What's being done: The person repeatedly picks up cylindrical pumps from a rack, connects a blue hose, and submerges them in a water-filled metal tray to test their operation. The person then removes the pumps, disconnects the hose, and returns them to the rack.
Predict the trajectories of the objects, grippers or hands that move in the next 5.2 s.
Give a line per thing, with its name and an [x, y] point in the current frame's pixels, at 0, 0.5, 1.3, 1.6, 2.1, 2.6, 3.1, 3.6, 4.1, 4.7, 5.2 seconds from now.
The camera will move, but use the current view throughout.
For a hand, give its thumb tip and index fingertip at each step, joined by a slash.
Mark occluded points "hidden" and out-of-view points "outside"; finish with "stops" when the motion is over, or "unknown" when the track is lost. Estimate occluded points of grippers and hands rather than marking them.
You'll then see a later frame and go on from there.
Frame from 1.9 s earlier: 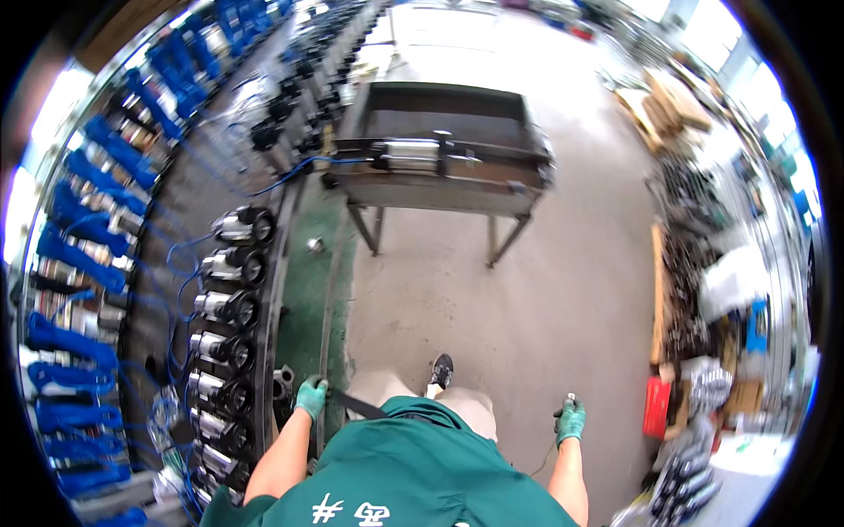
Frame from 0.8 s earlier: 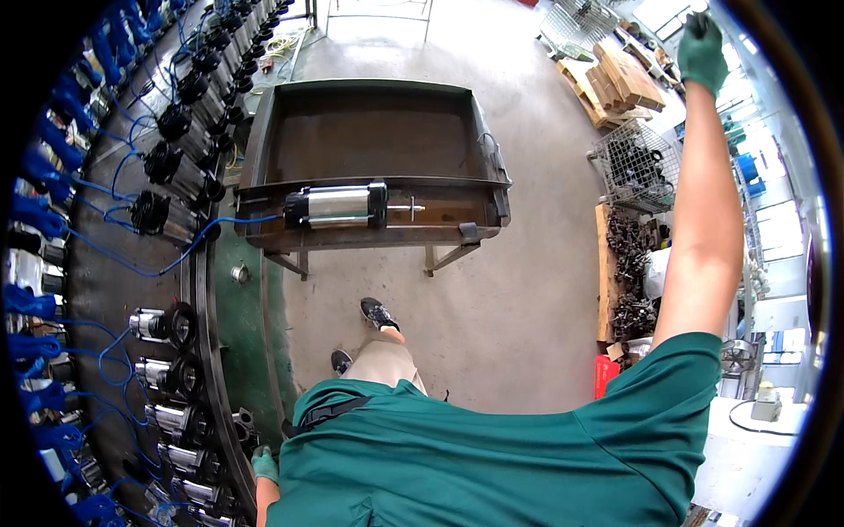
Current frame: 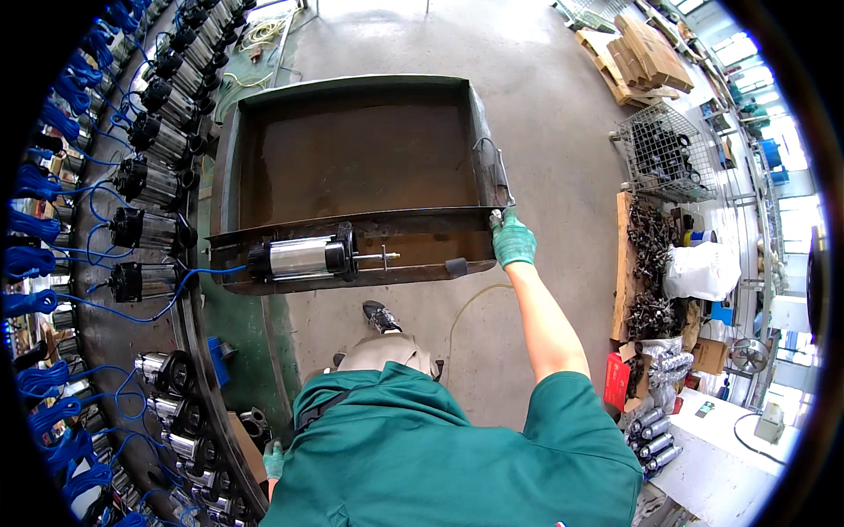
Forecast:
left hand: [276, 441]/[277, 436] [344, 487]/[346, 483] [448, 501]/[449, 498] [477, 504]/[475, 503] outside outside outside outside outside outside outside
right hand: [493, 217]/[505, 216] [490, 244]/[489, 240] [290, 402]/[290, 399] [315, 474]/[317, 471] outside outside outside outside outside outside outside

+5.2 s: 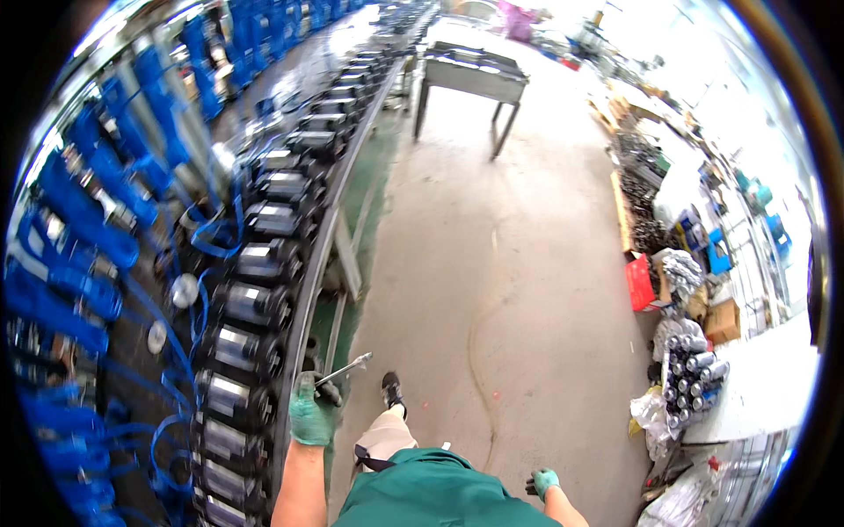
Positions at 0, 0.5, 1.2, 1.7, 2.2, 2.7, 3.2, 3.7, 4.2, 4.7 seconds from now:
yellowish air hose with metal nozzle: hidden [530, 81] [530, 81] [530, 81] [528, 88] [516, 53] [515, 44] [519, 46] [522, 45] [529, 55]
metal T-handle air adapter tube: [343, 370] [431, 195] [449, 93] [453, 59] [459, 48] [483, 45] [502, 49] [504, 51] [508, 50] [517, 53]
left hand: [305, 374]/[317, 382] [402, 176]/[408, 189] [431, 83]/[435, 88] [438, 48]/[441, 54] [447, 37]/[450, 43] [471, 37]/[473, 43] [493, 43]/[493, 48] [496, 45]/[495, 48] [500, 44]/[499, 46] [501, 33]/[513, 50]
right hand: [533, 472]/[531, 472] [492, 406]/[488, 409] [541, 173]/[539, 176] [532, 93]/[533, 96] [526, 93]/[532, 95] [519, 61]/[517, 64] [516, 54]/[515, 54] [516, 56]/[518, 56] [517, 53]/[521, 57] [525, 66]/[529, 64]

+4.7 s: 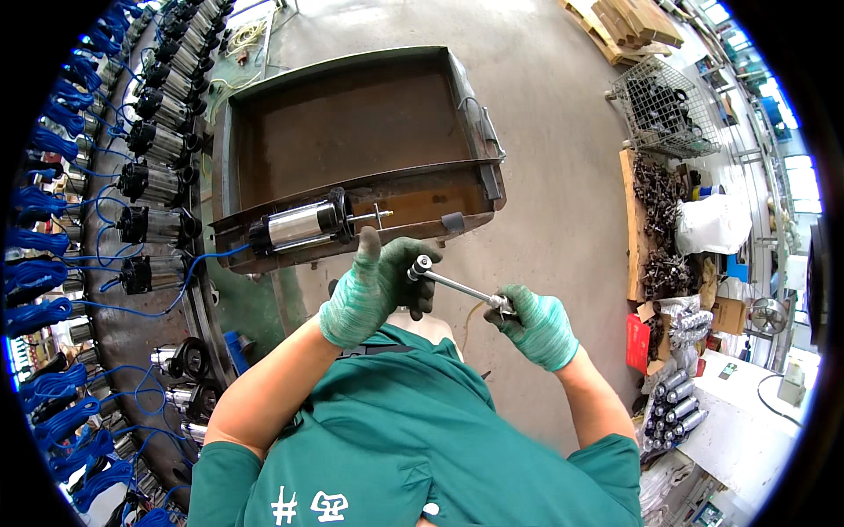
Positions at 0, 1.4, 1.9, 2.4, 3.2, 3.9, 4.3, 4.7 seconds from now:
yellowish air hose with metal nozzle: [506, 307] [500, 213] stops
metal T-handle air adapter tube: [455, 285] [229, 233] [234, 228] [256, 245] [262, 245] stops
left hand: [360, 220]/[436, 253] [216, 245]/[215, 230] [227, 230]/[227, 223] [239, 241]/[246, 246] [254, 257]/[254, 246] [244, 245]/[256, 239] [255, 257]/[258, 247] [252, 253]/[246, 247]
right hand: [489, 318]/[501, 296] [357, 194]/[364, 184] [344, 198]/[346, 193] [342, 197]/[344, 193] [343, 197]/[345, 194] stops

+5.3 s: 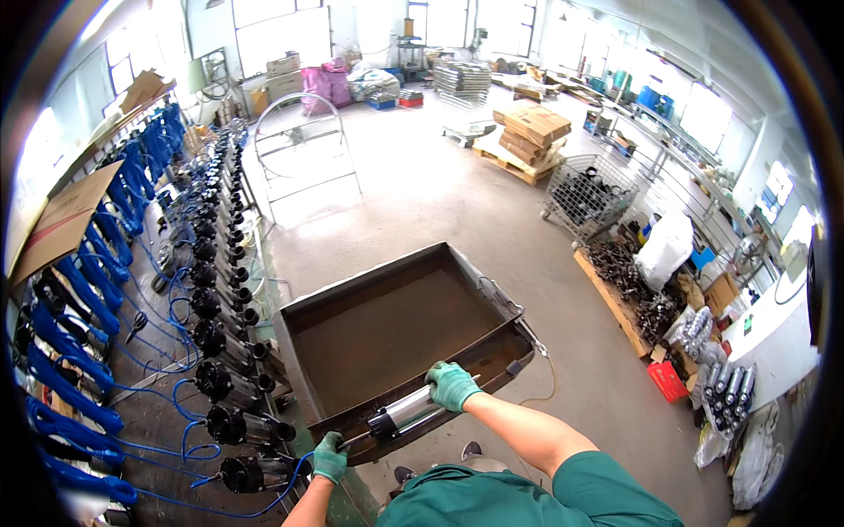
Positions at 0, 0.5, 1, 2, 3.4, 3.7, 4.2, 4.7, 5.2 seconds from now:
yellowish air hose with metal nozzle: [539, 347] [539, 347] [539, 347] [539, 347] [539, 347] [539, 347] [530, 333] [506, 339] [491, 384]
left hand: [350, 446]/[340, 439] [336, 436]/[340, 444] [344, 452]/[351, 444] [345, 448]/[341, 442] [353, 447]/[349, 440] [345, 447]/[332, 431] [435, 427]/[415, 385] [448, 421]/[421, 377] [449, 421]/[422, 377]
right hand: [433, 385]/[430, 381] [431, 387]/[427, 382] [431, 388]/[428, 383] [430, 388]/[428, 382] [442, 384]/[439, 379] [431, 384]/[432, 375] [526, 337]/[538, 334] [505, 350]/[499, 333] [478, 375]/[473, 378]

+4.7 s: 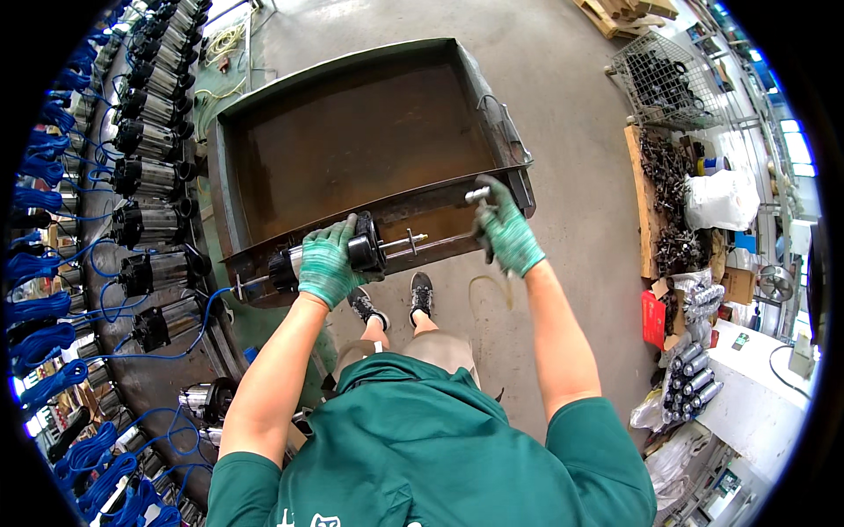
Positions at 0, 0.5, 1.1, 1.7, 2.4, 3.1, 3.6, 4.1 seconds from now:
yellowish air hose with metal nozzle: [483, 200] [444, 251] [437, 254] [378, 257] [219, 309] [239, 295] stops
left hand: [375, 279]/[352, 213] [376, 280]/[354, 213] [378, 282]/[355, 215] [387, 295]/[352, 238] [217, 298]/[229, 293] [238, 276]/[251, 286] stops
right hand: [479, 211]/[481, 183] [436, 227]/[427, 231] [434, 228]/[426, 233] [377, 261]/[368, 227] [286, 269]/[276, 230] [355, 237]/[352, 227] [355, 238]/[352, 228] [351, 240]/[345, 225]

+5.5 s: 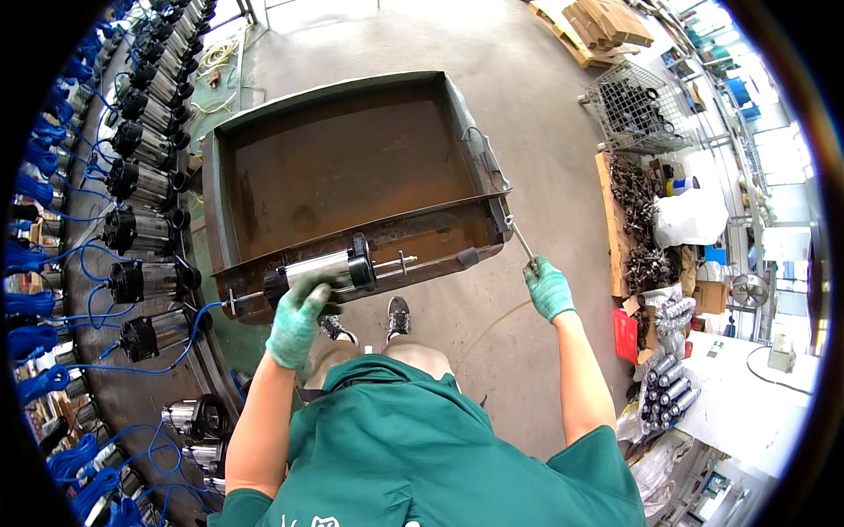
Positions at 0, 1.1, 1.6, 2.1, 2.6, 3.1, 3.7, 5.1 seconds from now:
steel cylindrical pump with black ends and blue cable: [319, 275] [319, 278] [356, 185] [335, 195] stops
yellowish air hose with metal nozzle: [522, 244] [488, 240] [488, 240] hidden hidden hidden hidden hidden
metal T-handle air adapter tube: [245, 298] [245, 298] [280, 202] [281, 212] stops
left hand: [325, 289]/[336, 278] [229, 316]/[223, 309] [246, 265]/[240, 267] [254, 241]/[251, 236] [254, 242]/[250, 245] [251, 240]/[247, 242] stops
right hand: [523, 269]/[529, 266] [374, 255]/[370, 249] [405, 165]/[405, 157] [366, 179]/[366, 160] [362, 184]/[364, 173] [456, 169]/[464, 172] [449, 174]/[459, 182] [448, 175]/[458, 183]

